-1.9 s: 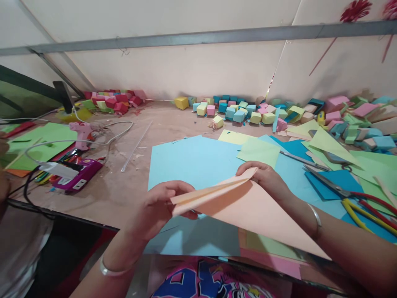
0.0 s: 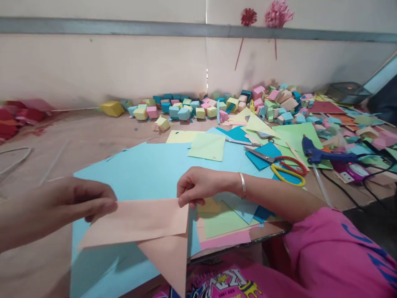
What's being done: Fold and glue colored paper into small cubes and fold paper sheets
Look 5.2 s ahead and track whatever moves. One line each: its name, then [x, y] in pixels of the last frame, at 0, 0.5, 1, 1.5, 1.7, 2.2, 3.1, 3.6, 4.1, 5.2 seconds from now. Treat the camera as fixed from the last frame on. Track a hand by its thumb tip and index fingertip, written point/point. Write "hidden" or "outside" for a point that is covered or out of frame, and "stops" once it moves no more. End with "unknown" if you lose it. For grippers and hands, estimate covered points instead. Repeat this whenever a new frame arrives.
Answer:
folded peach paper: [149, 232] [153, 169] [139, 186] [154, 182] [160, 177] [166, 179] [156, 170] [162, 171] stops
metal craft knife: [242, 142] [242, 142] [240, 141] [239, 140] [237, 123] [196, 155] [198, 157] [193, 165] [188, 168] [184, 172]
left hand: [124, 205]/[95, 220] [137, 140]/[137, 147] [138, 179]/[148, 167] [151, 176]/[152, 175] [152, 172]/[154, 174] [158, 175]/[163, 178] [146, 169]/[151, 170] [161, 171]/[166, 174] [166, 174]/[175, 173] [168, 174]/[176, 173]
right hand: [179, 208]/[183, 207] [177, 174]/[180, 176] [235, 143]/[236, 142] [250, 134]/[253, 134] [253, 128]/[250, 130] [209, 153]/[201, 156] [204, 157]/[197, 160] [203, 162]/[193, 165] [197, 167]/[190, 171] [194, 170]/[186, 175]

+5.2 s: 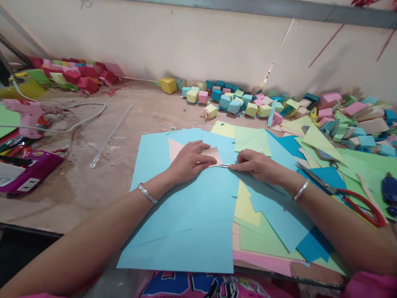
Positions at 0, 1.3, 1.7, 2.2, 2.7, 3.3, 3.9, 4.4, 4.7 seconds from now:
folded peach paper: [205, 156] [208, 164] [207, 166] [207, 167] [212, 165] [210, 166] [210, 167] [205, 167] [204, 167]
metal craft knife: [228, 166] [230, 173] [228, 173] [224, 175] [225, 173] [225, 174] [216, 178] stops
left hand: [209, 163]/[216, 163] [206, 173]/[213, 172] [204, 174]/[211, 168] [204, 173]/[212, 169] [209, 173]/[214, 167] [201, 177]/[209, 168] [201, 178]/[210, 167] [194, 173]/[202, 168] [187, 180]/[199, 165]
right hand: [239, 168]/[227, 169] [241, 175]/[231, 177] [240, 175]/[231, 180] [235, 177]/[224, 181] [233, 176]/[227, 179] [236, 174]/[224, 178] [225, 180]/[219, 183] [228, 179]/[216, 182] [230, 180]/[215, 183]

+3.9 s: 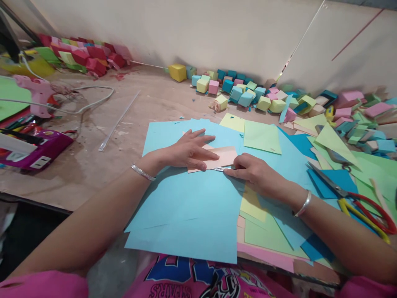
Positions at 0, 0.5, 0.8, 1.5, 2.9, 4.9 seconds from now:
folded peach paper: [217, 159] [211, 159] [208, 160] [205, 160] [207, 159] [203, 142]
metal craft knife: [223, 171] [223, 170] [223, 171] [212, 173] [253, 153] [290, 153]
left hand: [208, 169]/[217, 159] [201, 164]/[209, 160] [193, 171]/[206, 156] [194, 172]/[206, 157] [194, 170]/[206, 157] [188, 138]/[194, 135]
right hand: [233, 172]/[226, 175] [236, 173]/[223, 174] [238, 173]/[222, 175] [224, 178]/[212, 178] [261, 162]/[247, 152] unknown

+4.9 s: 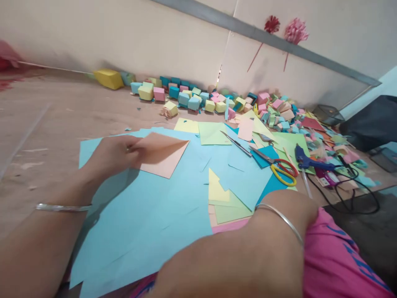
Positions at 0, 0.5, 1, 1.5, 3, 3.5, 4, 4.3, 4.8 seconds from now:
folded peach paper: [160, 153] [139, 138] [139, 137] [137, 134] [129, 141] stops
light blue paper sheet: [239, 172] [239, 172] [239, 172] [237, 171] hidden [214, 157] [255, 143] [249, 160] [248, 161]
left hand: [141, 152]/[148, 148] [122, 140]/[130, 128] [138, 145]/[139, 148] [138, 144]/[137, 148] [169, 156]/[173, 155] [172, 159]/[172, 153] [173, 164]/[177, 162] stops

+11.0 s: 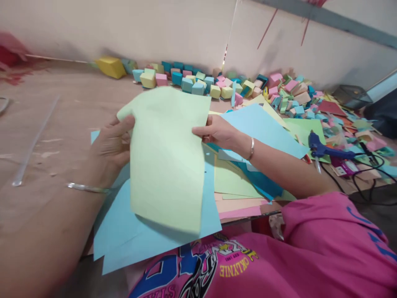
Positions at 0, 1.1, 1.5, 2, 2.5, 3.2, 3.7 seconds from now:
light green paper sheet: [169, 157] [196, 161] [200, 164] [200, 163] [198, 162] [192, 178] [189, 170]
right hand: [192, 134]/[197, 130] [220, 136]/[219, 137] [227, 131]/[220, 135] [225, 120]/[219, 122] [220, 138]/[216, 123] [213, 136]/[213, 140] [216, 136]/[220, 143]

